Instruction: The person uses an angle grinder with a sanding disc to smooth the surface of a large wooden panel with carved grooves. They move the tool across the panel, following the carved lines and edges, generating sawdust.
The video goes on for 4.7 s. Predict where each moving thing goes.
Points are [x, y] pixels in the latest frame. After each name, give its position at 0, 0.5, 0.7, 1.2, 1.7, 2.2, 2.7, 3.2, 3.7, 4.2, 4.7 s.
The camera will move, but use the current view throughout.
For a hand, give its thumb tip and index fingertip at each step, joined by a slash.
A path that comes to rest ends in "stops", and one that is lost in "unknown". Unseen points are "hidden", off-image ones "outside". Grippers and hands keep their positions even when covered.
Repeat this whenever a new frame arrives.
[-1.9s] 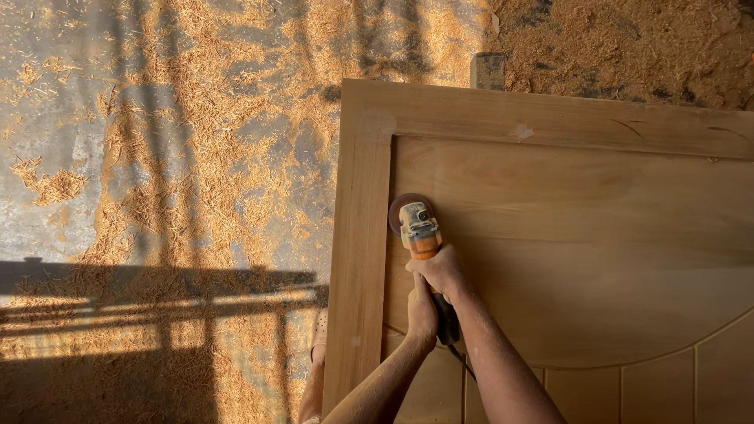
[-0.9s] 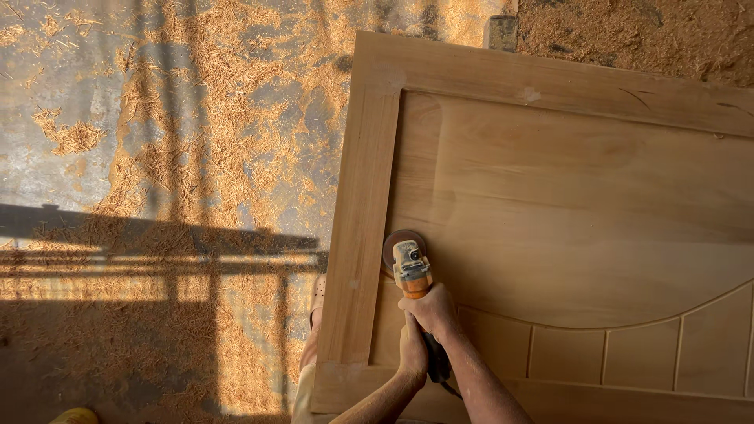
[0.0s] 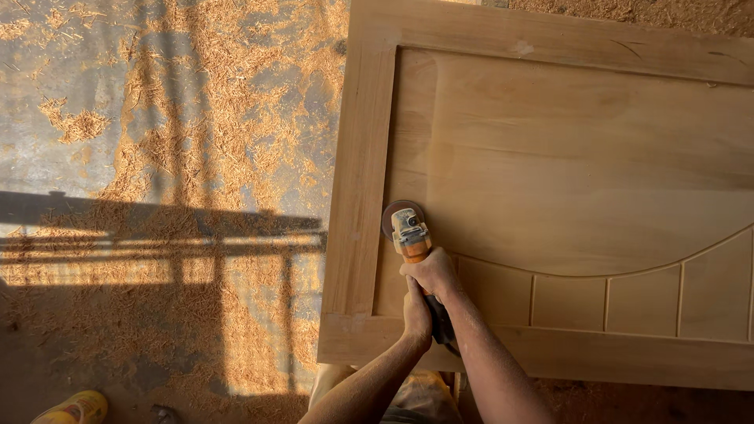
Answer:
orange and black angle grinder: [417, 251] [431, 287] [424, 308] [428, 276] [438, 197] [441, 95] [542, 106] [530, 108] [641, 115] [638, 120] [494, 132]
left hand: [406, 276]/[438, 290] [419, 314]/[449, 330] [415, 330]/[447, 340] [418, 300]/[450, 310] [428, 221]/[461, 239] [434, 120]/[463, 142] [524, 123]/[529, 152] [520, 125]/[538, 150] [634, 124]/[627, 155] [627, 128]/[617, 158] [488, 154]/[506, 180]
right hand: [405, 269]/[414, 266] [417, 310]/[424, 308] [412, 328]/[420, 322] [416, 297]/[423, 291] [425, 216]/[432, 209] [429, 118]/[436, 116] [518, 116]/[522, 115] [513, 122]/[515, 119] [623, 123]/[624, 117] [616, 127]/[619, 126] [494, 141]/[496, 137]

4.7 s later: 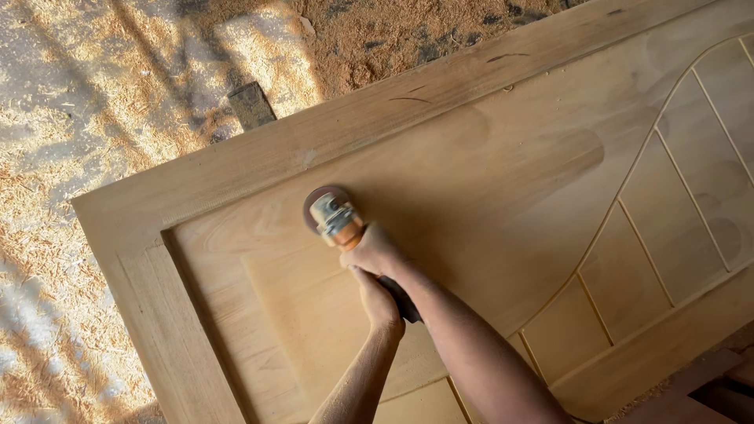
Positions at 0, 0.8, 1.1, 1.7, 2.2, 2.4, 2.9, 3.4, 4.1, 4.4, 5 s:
orange and black angle grinder: [349, 237] [406, 230] [321, 312] outside outside outside outside outside [640, 164] [531, 109] [546, 95]
left hand: [354, 263]/[393, 269] [397, 264]/[425, 276] [311, 338]/[355, 332] outside outside outside outside outside [639, 191]/[644, 204] [528, 133]/[547, 140] [552, 112]/[561, 125]
right hand: [347, 258]/[351, 245] [391, 251]/[398, 248] [309, 336]/[321, 317] outside outside outside outside outside [645, 149]/[620, 171] [522, 102]/[516, 120] [535, 84]/[523, 99]

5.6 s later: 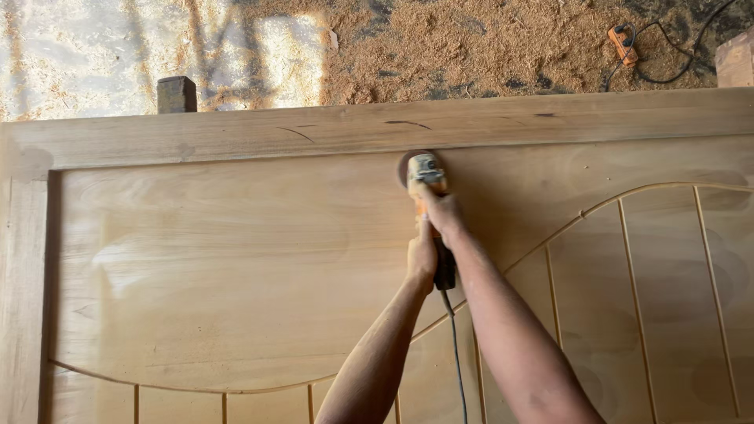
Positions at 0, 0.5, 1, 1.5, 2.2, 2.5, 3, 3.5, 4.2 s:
orange and black angle grinder: [430, 201] [376, 202] [500, 193] [605, 183] [585, 222] [537, 237] [516, 261] [574, 215] [587, 198]
left hand: [423, 219]/[447, 240] [373, 220]/[402, 228] [501, 207]/[526, 227] [612, 190]/[603, 202] [587, 236]/[588, 259] [534, 251]/[549, 276] [520, 278]/[546, 290] [575, 228]/[578, 255] [589, 207]/[589, 232]
right hand: [416, 187]/[417, 198] [355, 195]/[370, 211] [489, 176]/[488, 189] [598, 161]/[585, 175] [582, 202]/[569, 216] [530, 218]/[523, 233] [503, 253]/[502, 257] [568, 195]/[555, 208] [582, 174]/[568, 192]

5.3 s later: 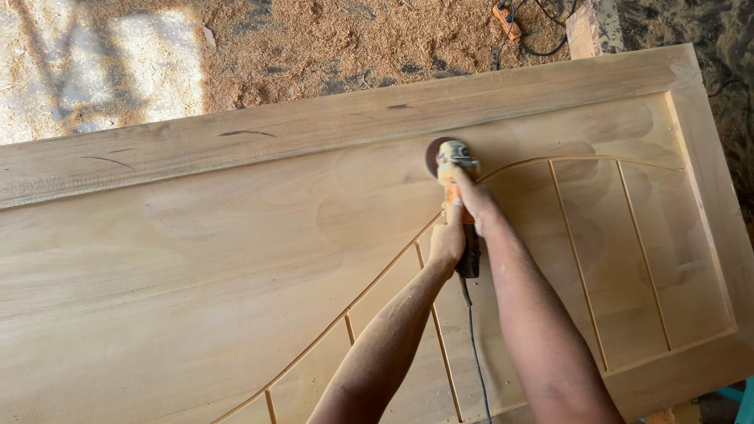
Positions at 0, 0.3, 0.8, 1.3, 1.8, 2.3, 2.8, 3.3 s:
orange and black angle grinder: [457, 191] [442, 192] [355, 211] [229, 252] [361, 240] [336, 248] [414, 242] [350, 275]
left hand: [454, 201]/[468, 227] [437, 203]/[453, 234] [349, 227]/[378, 253] [227, 274]/[271, 275] [353, 254]/[378, 277] [339, 275]/[372, 272] [409, 262]/[432, 287] [342, 300]/[370, 320]
right hand: [448, 167]/[442, 186] [432, 168]/[429, 191] [341, 192]/[347, 210] [199, 251]/[225, 256] [342, 221]/[348, 236] [323, 271]/[330, 262] [399, 251]/[401, 247] [330, 289]/[336, 282]

